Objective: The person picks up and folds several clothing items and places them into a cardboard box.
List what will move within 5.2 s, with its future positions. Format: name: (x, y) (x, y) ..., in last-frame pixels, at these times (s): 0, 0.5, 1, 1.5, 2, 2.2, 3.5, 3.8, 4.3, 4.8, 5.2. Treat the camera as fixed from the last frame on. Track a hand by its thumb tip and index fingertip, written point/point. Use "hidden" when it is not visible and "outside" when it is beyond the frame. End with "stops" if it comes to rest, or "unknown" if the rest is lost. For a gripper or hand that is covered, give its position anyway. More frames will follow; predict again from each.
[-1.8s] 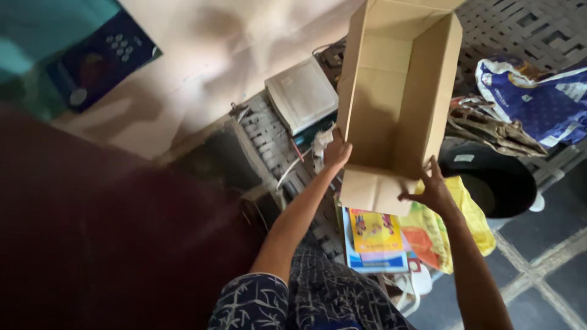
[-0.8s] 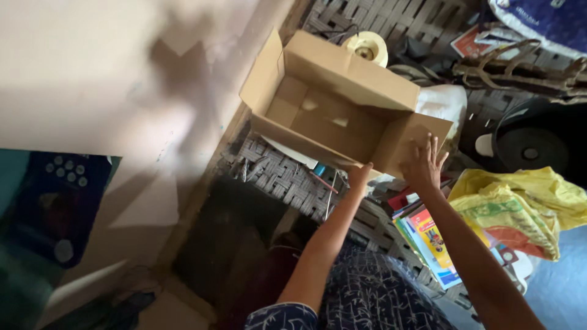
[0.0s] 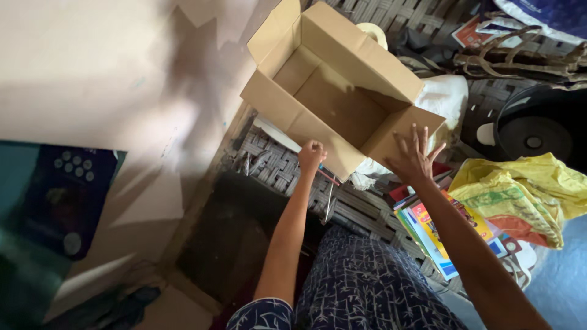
cardboard box: (338, 96) (337, 98) (341, 99) (351, 101) (342, 93) (335, 85) (334, 89) (335, 86) (331, 89) (322, 98) (329, 97)
brown patterned tote bag: (523, 64) (523, 64) (523, 64) (523, 64) (523, 64) (523, 64) (538, 75) (542, 76) (508, 27) (354, 91) (331, 104)
left hand: (321, 144)/(322, 146) (302, 159)/(302, 153) (338, 178)/(339, 172) (422, 160)/(416, 145) (427, 113)/(427, 101) (421, 101)/(418, 87) (443, 143)/(451, 119) (447, 138)/(451, 115) (437, 125)/(435, 95) (385, 157)/(380, 134) (356, 155)/(349, 152)
right hand: (384, 163)/(396, 134) (384, 162)/(390, 136) (386, 164)/(390, 138) (471, 154)/(494, 131) (474, 145)/(502, 122) (470, 139)/(498, 117) (515, 94)/(517, 78) (534, 87)/(532, 83) (572, 36)/(558, 43) (396, 63)/(384, 60) (362, 102)/(363, 97)

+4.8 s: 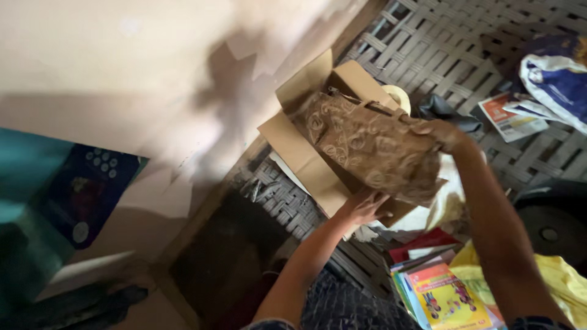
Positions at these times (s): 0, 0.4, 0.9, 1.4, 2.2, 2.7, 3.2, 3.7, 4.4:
brown patterned tote bag: (371, 147) (348, 151) (343, 153) (335, 149) (336, 141) stops
teal cartoon notebook: (512, 116) (512, 116) (512, 116) (512, 116) (512, 116) (512, 116) (512, 116) (513, 115) (537, 171)
left hand: (391, 216)/(390, 191) (363, 206)/(357, 201) (345, 142)/(360, 119) (348, 139)/(352, 132) (394, 140)/(395, 123) (448, 169)/(460, 143) (434, 164)/(459, 145) (436, 154)/(463, 143) (496, 175)/(496, 160)
right hand: (416, 129)/(406, 124) (379, 155)/(381, 150) (372, 167)/(379, 141) (356, 178)/(365, 157) (411, 143)/(413, 140) (472, 174)/(498, 164) (476, 162)/(494, 156) (499, 157)/(499, 153) (513, 222)/(520, 211)

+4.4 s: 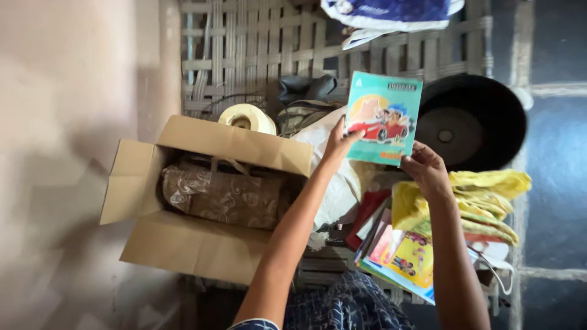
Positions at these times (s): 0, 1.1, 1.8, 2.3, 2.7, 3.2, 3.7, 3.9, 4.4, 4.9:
teal cartoon notebook: (382, 119) (439, 274) (422, 257) stops
yellow and orange printed sack: (463, 204) (463, 204) (463, 202) (446, 182) (478, 173) (349, 178) (206, 213) (222, 202) (241, 189) (247, 186)
left hand: (364, 131)/(358, 114) (415, 236)/(412, 222) (403, 220)/(403, 192) (380, 221)/(374, 186) (434, 221)/(432, 161) (354, 211)/(335, 164) (229, 200)/(211, 199) (243, 192)/(224, 205) (230, 189)/(227, 169) (239, 196)/(240, 176)
right hand: (407, 159)/(406, 145) (424, 276)/(417, 269) (428, 236)/(465, 211) (467, 200)/(475, 192) (504, 193)/(492, 176) (359, 162)/(349, 157) (265, 204)/(261, 188) (266, 215)/(247, 195) (276, 198)/(272, 180) (278, 204)/(286, 188)

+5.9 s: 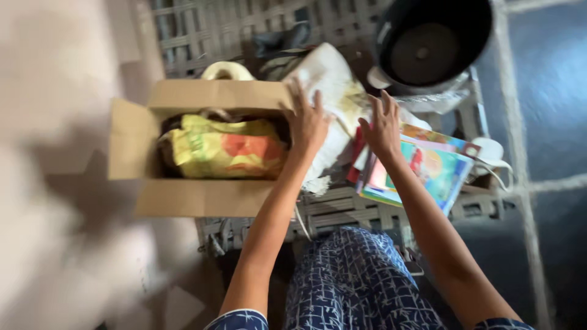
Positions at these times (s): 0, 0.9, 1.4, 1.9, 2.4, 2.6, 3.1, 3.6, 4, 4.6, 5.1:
teal cartoon notebook: (424, 171) (424, 171) (419, 174) (405, 173) (403, 152) (421, 115) (453, 40) (414, 48) stops
stack of colourful books: (415, 170) (407, 175) (406, 177) (394, 174) (394, 152) (412, 118) (452, 47) (439, 59) stops
red cloth bag: (359, 156) (359, 156) (359, 156) (359, 156) (359, 156) (359, 156) (359, 156) (359, 156) (386, 153) (380, 153) (377, 107)
left hand: (332, 115)/(318, 88) (387, 172)/(376, 137) (379, 174)/(349, 153) (371, 168)/(345, 153) (364, 144)/(337, 130) (375, 108)/(352, 98) (395, 78)/(385, 60) (374, 145)/(366, 136) (366, 169)/(346, 154) (353, 152)/(347, 147) (348, 127)/(359, 121)
right hand: (361, 121)/(371, 96) (440, 183)/(448, 180) (433, 185)/(457, 179) (421, 180)/(432, 181) (425, 157)/(439, 143) (447, 119)/(462, 107) (475, 45)/(503, 33) (447, 131)/(447, 133) (392, 169)/(410, 154) (378, 173)/(403, 161) (340, 143)/(368, 101)

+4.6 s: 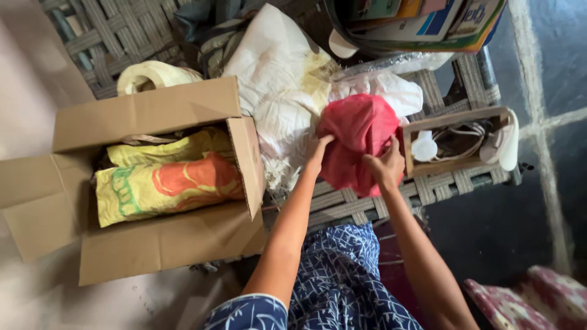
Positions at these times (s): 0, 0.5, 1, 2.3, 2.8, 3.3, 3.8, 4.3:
red cloth bag: (360, 142) (314, 136) (35, 262) (185, 182) (189, 175) (190, 175) (212, 155) (198, 165)
left hand: (332, 137)/(326, 128) (314, 117)/(328, 105) (239, 118)/(250, 91) (211, 145)/(180, 136) (215, 154)/(177, 151) (241, 170)/(193, 152) (241, 161)/(211, 147) (243, 171)/(208, 153)
right hand: (365, 158)/(392, 136) (298, 160)/(320, 100) (213, 207)/(216, 120) (245, 154)/(261, 125) (251, 154)/(267, 122) (242, 179)/(240, 121) (251, 177)/(255, 124) (236, 192)/(226, 141)

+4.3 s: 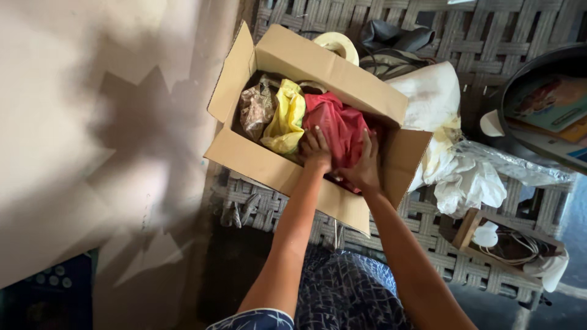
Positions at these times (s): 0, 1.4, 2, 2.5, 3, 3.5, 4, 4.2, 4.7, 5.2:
small white cloth bag: (469, 185) (455, 181) (428, 192) (439, 190) (458, 176) (478, 149) (544, 149) (559, 155) (484, 130) (583, 85)
left hand: (328, 160)/(314, 128) (452, 202)/(466, 183) (436, 217)/(432, 203) (445, 187)/(447, 177) (480, 161)/(479, 148) outside (519, 179)/(508, 105) (532, 145)/(510, 124) (559, 69)/(522, 86) outside/(546, 44)
right hand: (335, 173)/(367, 130) (467, 213)/(478, 202) (467, 206)/(471, 194) (496, 208)/(503, 209) (521, 211)/(523, 203) (556, 197)/outside outside outside outside outside

